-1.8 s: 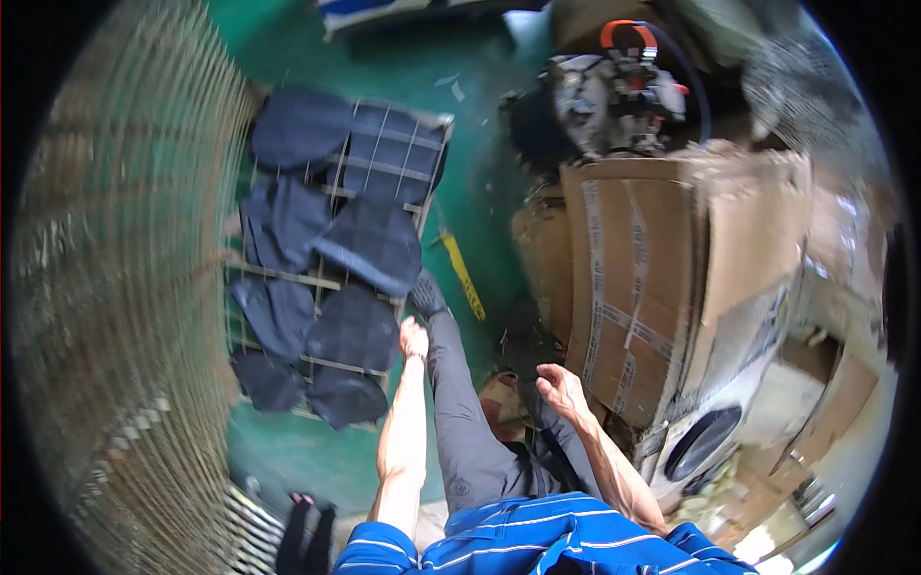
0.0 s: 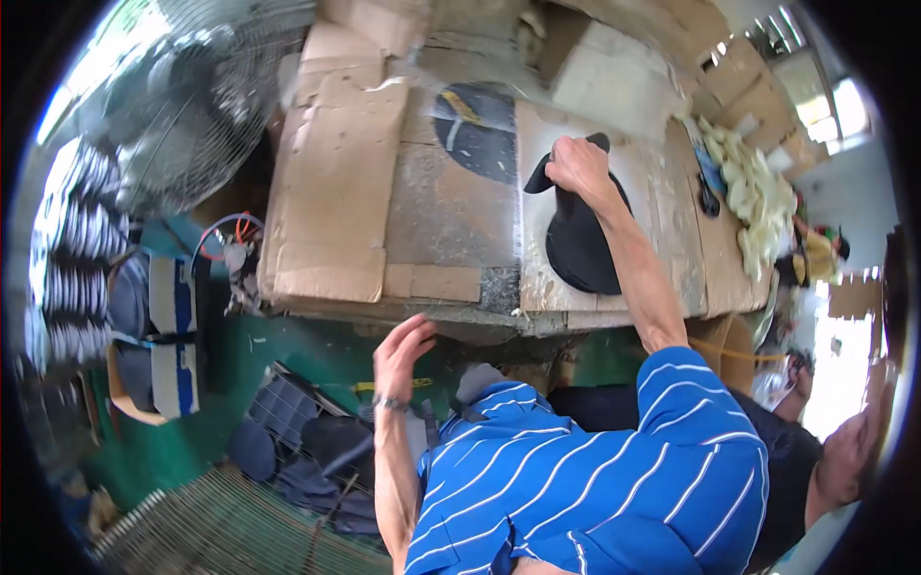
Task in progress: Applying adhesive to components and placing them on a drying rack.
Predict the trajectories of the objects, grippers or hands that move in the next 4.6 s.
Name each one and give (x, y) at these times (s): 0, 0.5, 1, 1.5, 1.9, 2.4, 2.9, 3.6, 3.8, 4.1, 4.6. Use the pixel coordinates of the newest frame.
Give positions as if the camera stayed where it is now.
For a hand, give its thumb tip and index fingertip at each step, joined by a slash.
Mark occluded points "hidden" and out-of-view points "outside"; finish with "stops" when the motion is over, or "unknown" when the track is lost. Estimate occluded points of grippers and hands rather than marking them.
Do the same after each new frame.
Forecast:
black leather saddle cover: (558, 170) (287, 424) (259, 423) (269, 413) (277, 413) (258, 414) (283, 406) stops
wire grid rack: hidden hidden hidden hidden hidden hidden hidden outside (283, 552) (332, 474) (323, 468)
left hand: (414, 335)/(420, 319) (326, 419)/(310, 404) (269, 421)/(264, 418) (284, 432)/(281, 433) (299, 435)/(303, 441) (269, 427)/(261, 425) (291, 439)/(291, 442) (282, 557)/(272, 567) (289, 542)/(282, 550) (359, 459)/(340, 464) (371, 445)/(365, 442)
right hand: (557, 163)/(562, 159) (345, 416)/(350, 400) (338, 415)/(334, 397) (384, 413)/(386, 401) (381, 416)/(384, 405) (387, 408)/(390, 398) (394, 414)/(398, 406) (377, 404)/(379, 394) (385, 395)/(385, 383) (436, 351)/(435, 338) (583, 263)/(593, 267)

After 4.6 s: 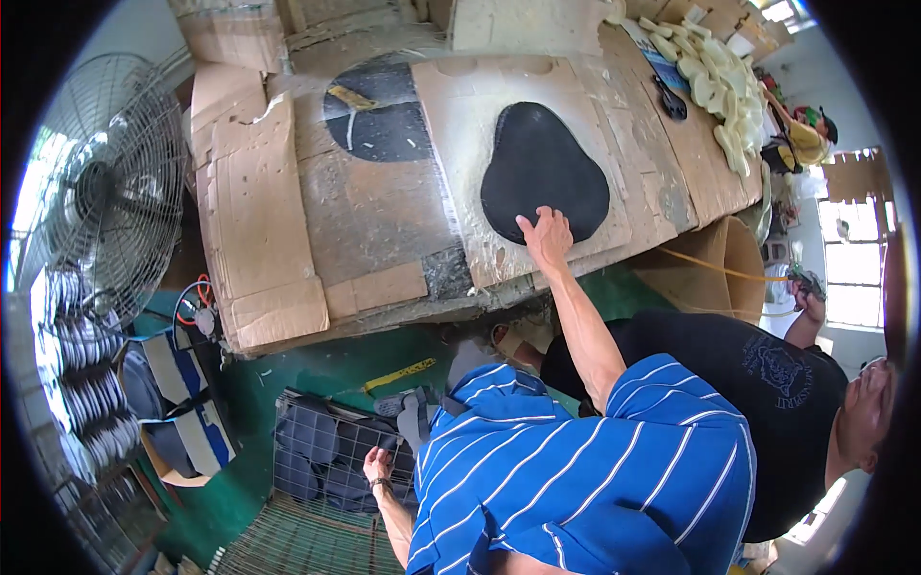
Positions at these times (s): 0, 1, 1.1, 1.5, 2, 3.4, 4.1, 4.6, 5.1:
black leather saddle cover: (543, 175) (356, 301) (331, 359) (306, 428) (268, 461) (294, 476) stops
black leather saddle cover: hidden (539, 169) (539, 169) (539, 169) (539, 169) (539, 169) (539, 169) (536, 167) (345, 227)
left hand: (381, 447)/(376, 444) (302, 375)/(299, 354) (296, 423)/(284, 411) (283, 477)/(274, 469) (266, 488)/(263, 488) (359, 445)/(348, 440) (382, 447)/(374, 441) (359, 431)/(353, 424) (332, 332)/(348, 298)
right hand: (527, 217)/(540, 218) (286, 370)/(292, 354) (293, 425)/(292, 415) (291, 470)/(279, 455) (333, 422)/(328, 411) (412, 334)/(413, 320) (517, 225)/(531, 219) (545, 170)/(551, 168) (308, 235)/(316, 211)

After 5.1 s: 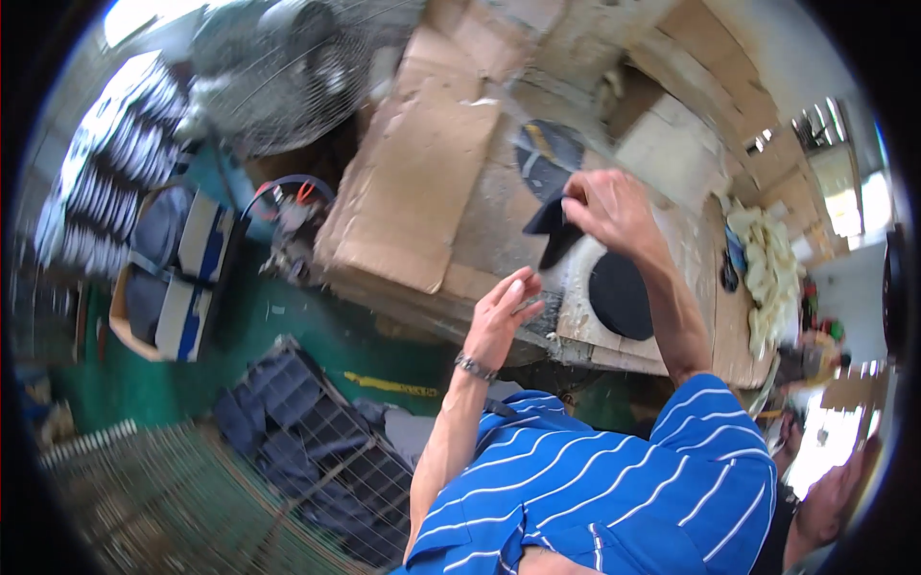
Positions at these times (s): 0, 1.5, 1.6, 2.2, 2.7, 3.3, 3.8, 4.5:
black leather saddle cover: (558, 223) (289, 462) stops
black leather saddle cover: (622, 295) (622, 295) (622, 295) (622, 295) (622, 295) (622, 295) (635, 227) (382, 427)
left hand: (516, 283)/(529, 270) (352, 444)/(346, 442) (358, 440)/(353, 438) (371, 446)/(365, 440) (381, 424)/(373, 419) (402, 434)/(393, 431) (425, 366)/(418, 357) (372, 440)/(368, 429)
right hand: (572, 206)/(577, 198) (377, 422)/(378, 411) (377, 421)/(378, 409) (473, 356)/(474, 347) (559, 328)/(561, 329) (609, 305)/(618, 306) (642, 223)/(645, 221) (388, 440)/(389, 425)

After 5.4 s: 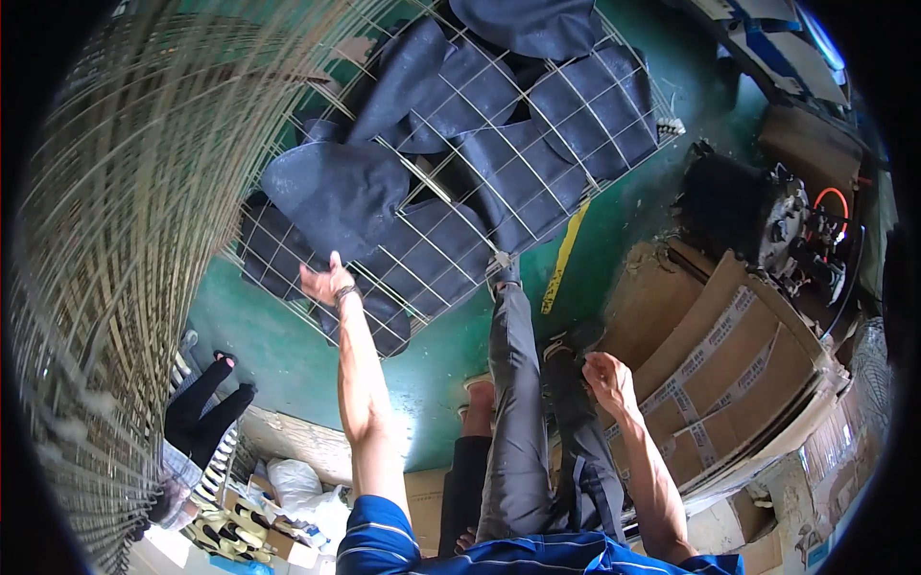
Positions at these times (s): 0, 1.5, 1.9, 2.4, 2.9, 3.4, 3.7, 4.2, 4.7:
black leather saddle cover: (652, 529) (652, 529) (652, 529) (652, 529) (677, 553) (729, 547) (631, 517) (378, 367) (267, 299)
left hand: (334, 254)/(304, 262) (489, 206)/(498, 209) (565, 357)/(565, 342) (634, 425)/(632, 399) (688, 489)/(690, 471) (716, 560)/(721, 540) (627, 540)/(633, 527) (360, 420)/(352, 405) (271, 319)/(269, 310)
right hand: (587, 369)/(589, 362) (615, 435)/(612, 425) (675, 506)/(674, 496) (652, 533)/(646, 534) (692, 555)/(692, 551) outside/(719, 572) (644, 571)/(651, 558) (528, 481)/(533, 461) (544, 393)/(546, 380)

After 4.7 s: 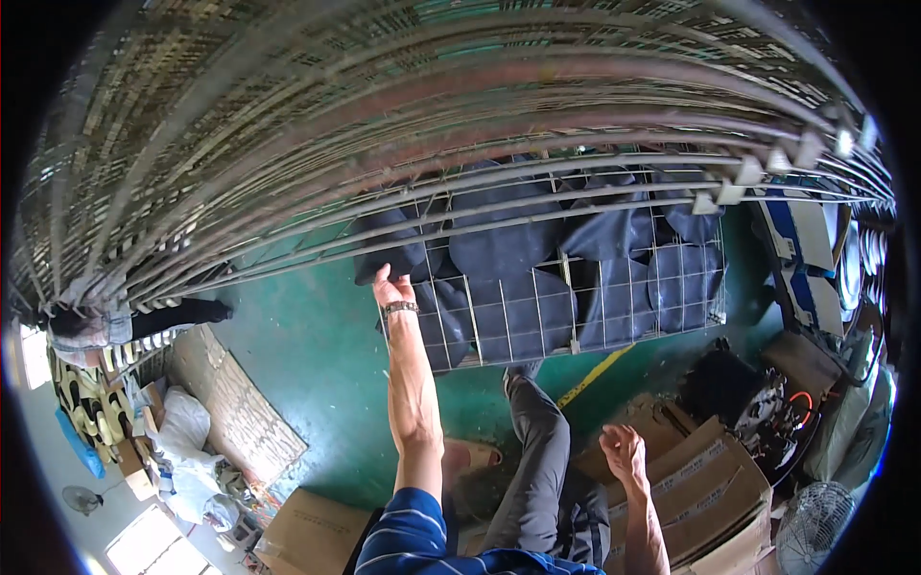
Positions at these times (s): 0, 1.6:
left hand: (382, 261)/(382, 254) (630, 489)/(628, 467)
right hand: (604, 437)/(607, 429) outside

